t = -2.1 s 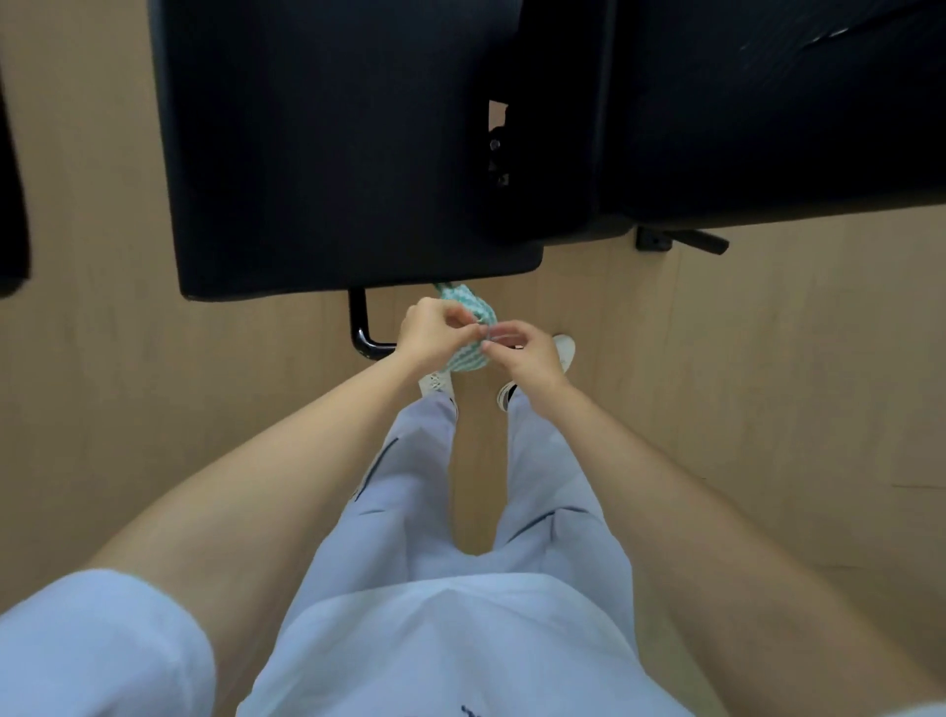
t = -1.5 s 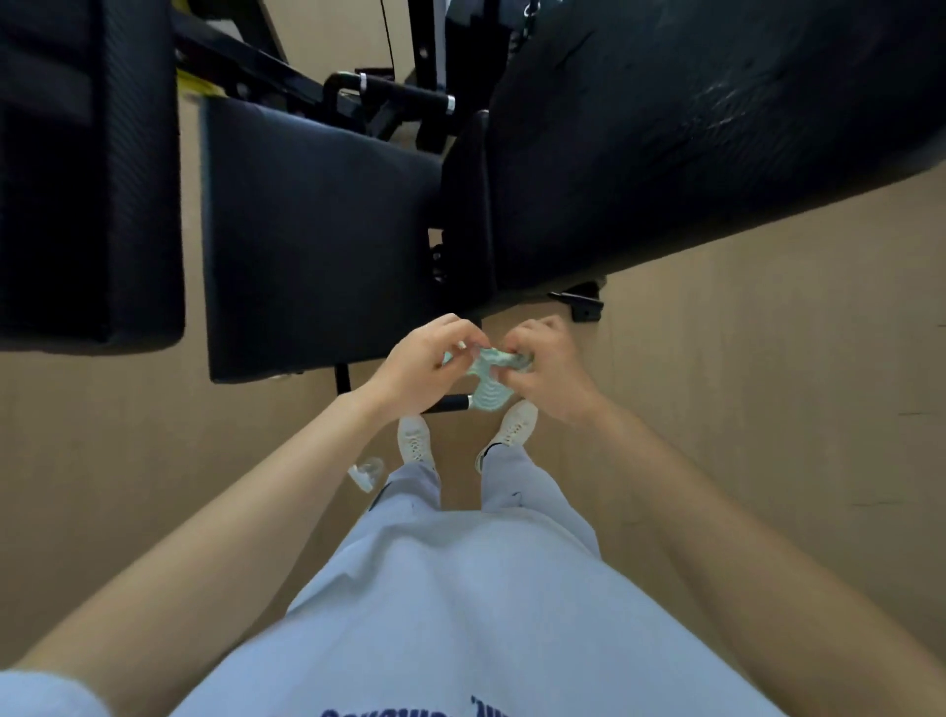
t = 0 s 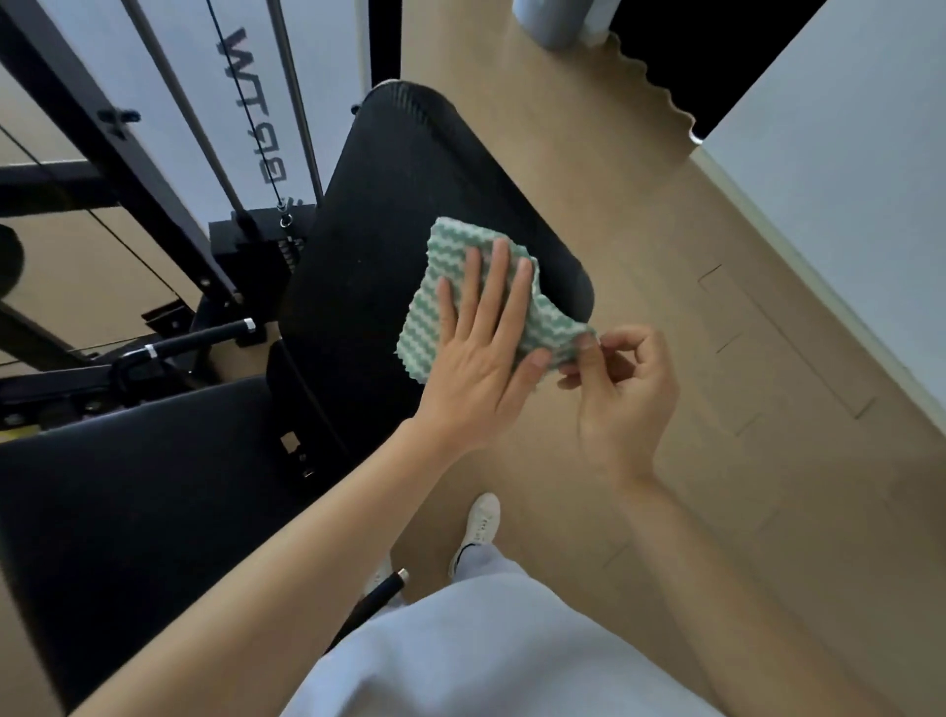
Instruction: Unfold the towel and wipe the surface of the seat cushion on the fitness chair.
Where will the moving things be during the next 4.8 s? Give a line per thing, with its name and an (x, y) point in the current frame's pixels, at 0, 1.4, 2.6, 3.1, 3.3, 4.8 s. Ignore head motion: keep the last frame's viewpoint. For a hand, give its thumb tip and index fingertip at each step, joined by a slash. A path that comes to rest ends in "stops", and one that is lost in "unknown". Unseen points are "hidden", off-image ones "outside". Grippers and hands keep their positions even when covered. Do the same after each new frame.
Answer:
green and white zigzag towel: (473, 299) (419, 168) (393, 148) (462, 248) (433, 221) (424, 302)
left hand: (545, 340)/(515, 261) (360, 78)/(357, 90) (406, 179)/(375, 123) (485, 345)/(452, 290) (448, 279)/(410, 229) (443, 381)/(406, 334)
right hand: (590, 329)/(603, 346) (391, 96)/(394, 63) (420, 173)/(387, 96) (497, 319)/(482, 260) (454, 266)/(449, 208) (448, 363)/(418, 293)

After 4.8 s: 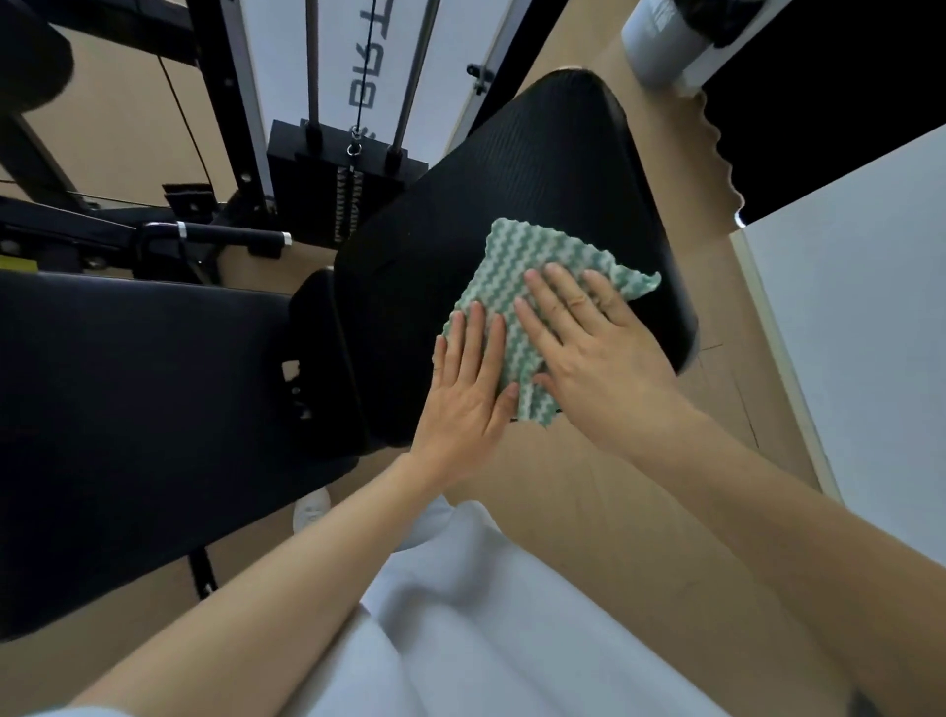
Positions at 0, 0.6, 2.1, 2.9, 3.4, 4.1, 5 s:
green and white zigzag towel: (525, 296) (478, 286) (446, 351) (370, 262) (369, 308) (392, 394) (331, 296)
left hand: (511, 377)/(489, 318) (466, 330)/(435, 282) (455, 413)/(435, 368) (360, 260)/(336, 238) (383, 342)/(350, 320) (410, 427)/(372, 401) (350, 327)/(307, 295)
right hand: (531, 365)/(527, 286) (471, 329)/(466, 256) (479, 401)/(470, 346) (355, 260)/(341, 219) (375, 337)/(352, 291) (411, 433)/(389, 381) (323, 301)/(314, 265)

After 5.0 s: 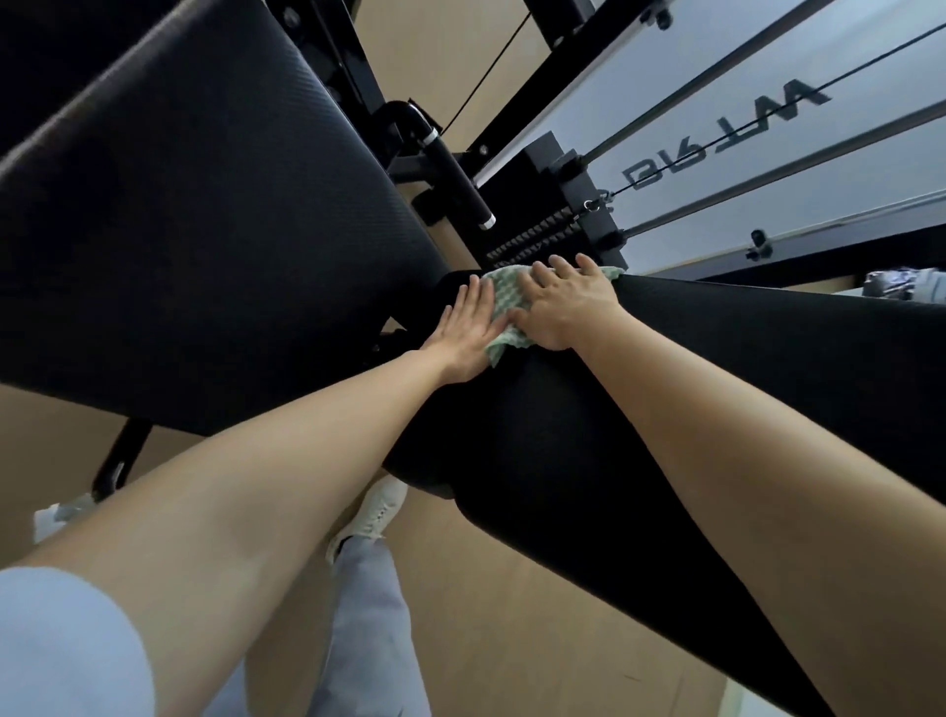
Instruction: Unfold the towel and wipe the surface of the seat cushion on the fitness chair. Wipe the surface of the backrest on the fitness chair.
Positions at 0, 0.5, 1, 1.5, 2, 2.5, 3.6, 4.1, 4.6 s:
green and white zigzag towel: (511, 305) (446, 353) (414, 414) (444, 320) (458, 293) (406, 380) outside outside outside
left hand: (497, 345)/(486, 284) (421, 388)/(419, 349) (399, 447)/(396, 418) (437, 323)/(430, 303) (451, 303)/(441, 279) (395, 410)/(378, 384) (644, 698)/(639, 698) outside outside
right hand: (511, 304)/(524, 265) (450, 374)/(442, 326) (411, 439)/(393, 389) (442, 314)/(437, 284) (464, 292)/(463, 262) (401, 406)/(408, 352) outside outside outside

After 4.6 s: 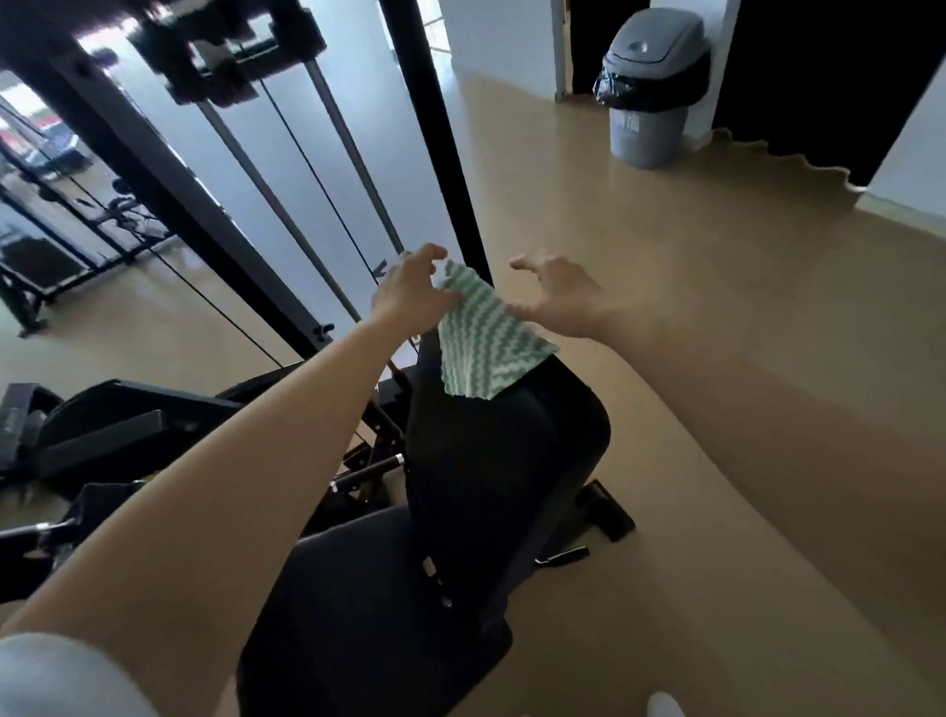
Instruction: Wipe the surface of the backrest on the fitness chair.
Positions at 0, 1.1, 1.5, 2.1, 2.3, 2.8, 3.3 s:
green and white zigzag towel: (482, 340) (567, 445) (581, 467) (561, 447) (559, 448) (508, 545) (492, 572)
left hand: (457, 287)/(446, 255) (576, 387)/(586, 379) (590, 458)/(602, 430) (572, 491)/(534, 424) (563, 498)/(526, 441) (513, 577)/(479, 531) (486, 598)/(454, 554)
right hand: (504, 307)/(515, 267) (544, 470)/(607, 413) (538, 536)/(587, 492) (584, 465)/(596, 425) (577, 478)/(567, 448) (525, 560)/(524, 536) (512, 590)/(514, 590)

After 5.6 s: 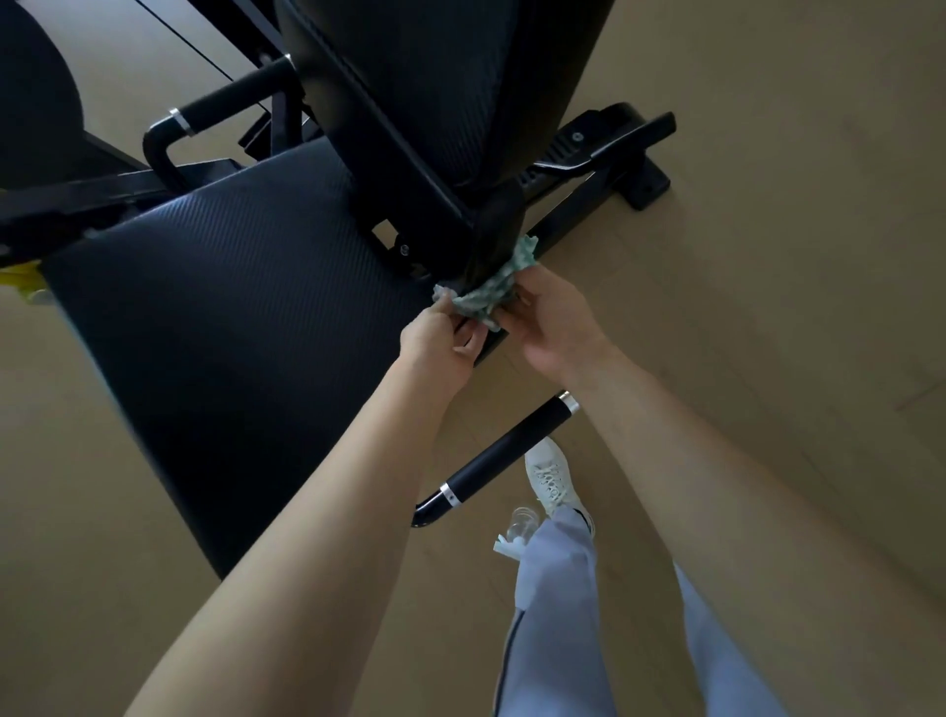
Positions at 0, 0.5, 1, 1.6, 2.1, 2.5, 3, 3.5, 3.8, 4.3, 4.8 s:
green and white zigzag towel: (489, 290) (491, 221) (423, 350) (433, 286) (404, 256) (375, 214) (334, 158) (325, 144) (372, 221) (499, 321) (889, 215)
left hand: (457, 295)/(465, 295) (481, 262)/(490, 251) (385, 373)/(385, 362) (415, 275)/(443, 267) (378, 237)/(407, 232) (341, 185)/(376, 180) (310, 138)/(348, 141) (309, 131)/(327, 133) (374, 220)/(381, 206) (478, 328)/(503, 318) (806, 173)/(886, 118)
right hand: (506, 278)/(489, 263) (520, 220)/(506, 203) (533, 325)/(521, 293) (453, 273)/(482, 246) (427, 257)/(449, 307) (426, 256)/(463, 282) (415, 238)/(460, 273) (422, 251)/(460, 284) (436, 268)/(468, 289) (537, 294)/(538, 299) (920, 220)/(864, 205)

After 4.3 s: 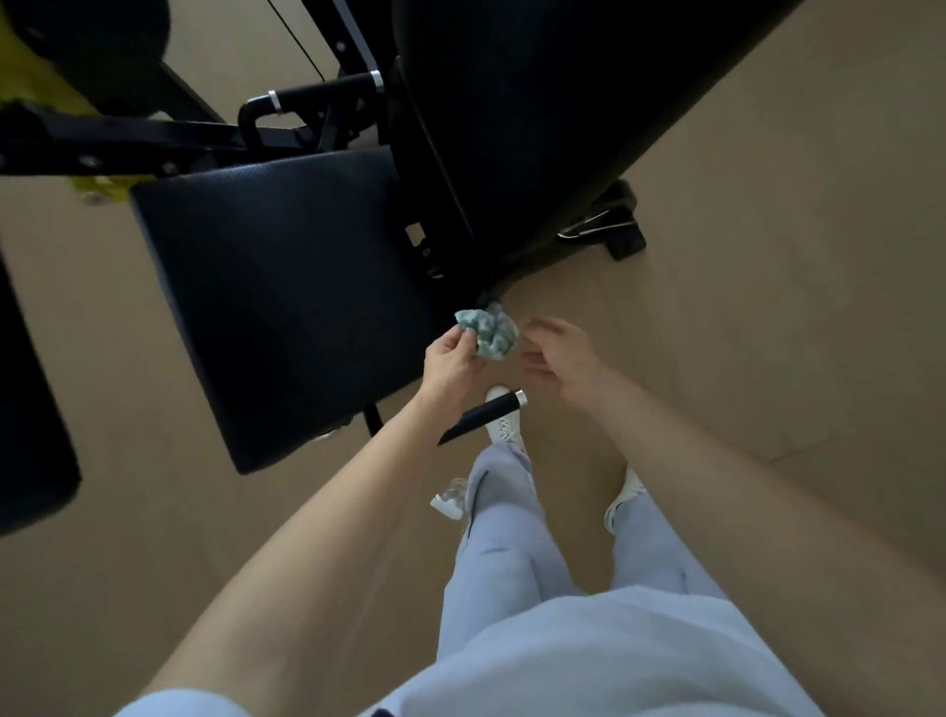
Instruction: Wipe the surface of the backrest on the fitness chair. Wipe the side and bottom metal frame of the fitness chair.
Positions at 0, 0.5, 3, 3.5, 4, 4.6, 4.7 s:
green and white zigzag towel: (489, 331) (674, 345) (561, 152) (506, 221) (510, 236) (507, 258) (510, 252)
left hand: (474, 333)/(492, 330) (644, 319)/(681, 305) (636, 140)/(536, 141) (615, 168)/(515, 164) (618, 174)/(557, 180) (549, 227)/(465, 234) (550, 226)/(467, 234)
right hand: (519, 322)/(518, 324) (681, 351)/(670, 337) (583, 148)/(539, 176) (500, 247)/(487, 236) (506, 258)/(484, 260) (501, 245)/(478, 261) (502, 241)/(477, 254)

